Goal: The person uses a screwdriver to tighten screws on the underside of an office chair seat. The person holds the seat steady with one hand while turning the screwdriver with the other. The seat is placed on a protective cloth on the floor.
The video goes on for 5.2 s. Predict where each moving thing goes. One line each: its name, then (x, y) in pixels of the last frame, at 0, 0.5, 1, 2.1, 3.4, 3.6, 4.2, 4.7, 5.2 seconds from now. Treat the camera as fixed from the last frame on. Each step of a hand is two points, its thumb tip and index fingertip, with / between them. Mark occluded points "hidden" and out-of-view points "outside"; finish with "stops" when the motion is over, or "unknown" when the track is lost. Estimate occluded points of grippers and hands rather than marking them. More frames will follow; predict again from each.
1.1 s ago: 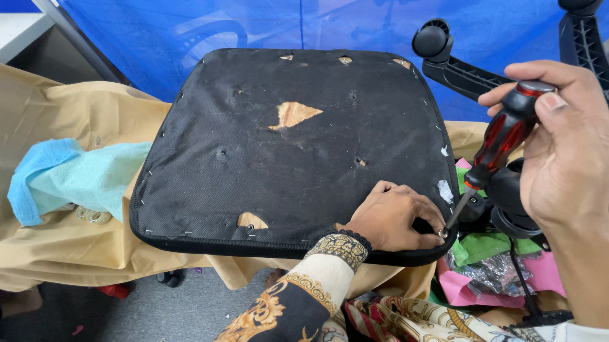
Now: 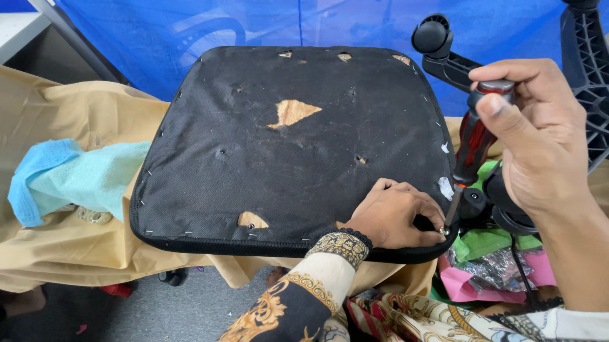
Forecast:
right hand: (490, 97)/(486, 80) (479, 99)/(476, 78) (472, 105)/(472, 74) (494, 88)/(496, 70) (492, 78)/(494, 78) (506, 82)/(487, 80) (497, 86)/(493, 63) (494, 90)/(490, 66) (506, 94)/(491, 71)

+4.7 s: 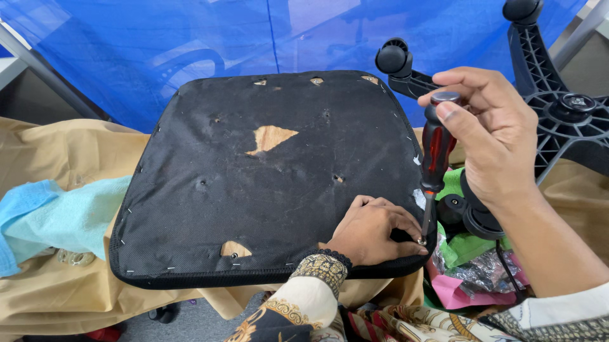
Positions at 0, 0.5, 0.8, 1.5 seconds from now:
left hand: (424, 255)/(416, 244) (424, 257)/(415, 243) (419, 291)/(421, 212) (416, 281)/(423, 211)
right hand: (445, 107)/(439, 85) (456, 110)/(441, 90) (463, 114)/(447, 97) (462, 114)/(451, 94)

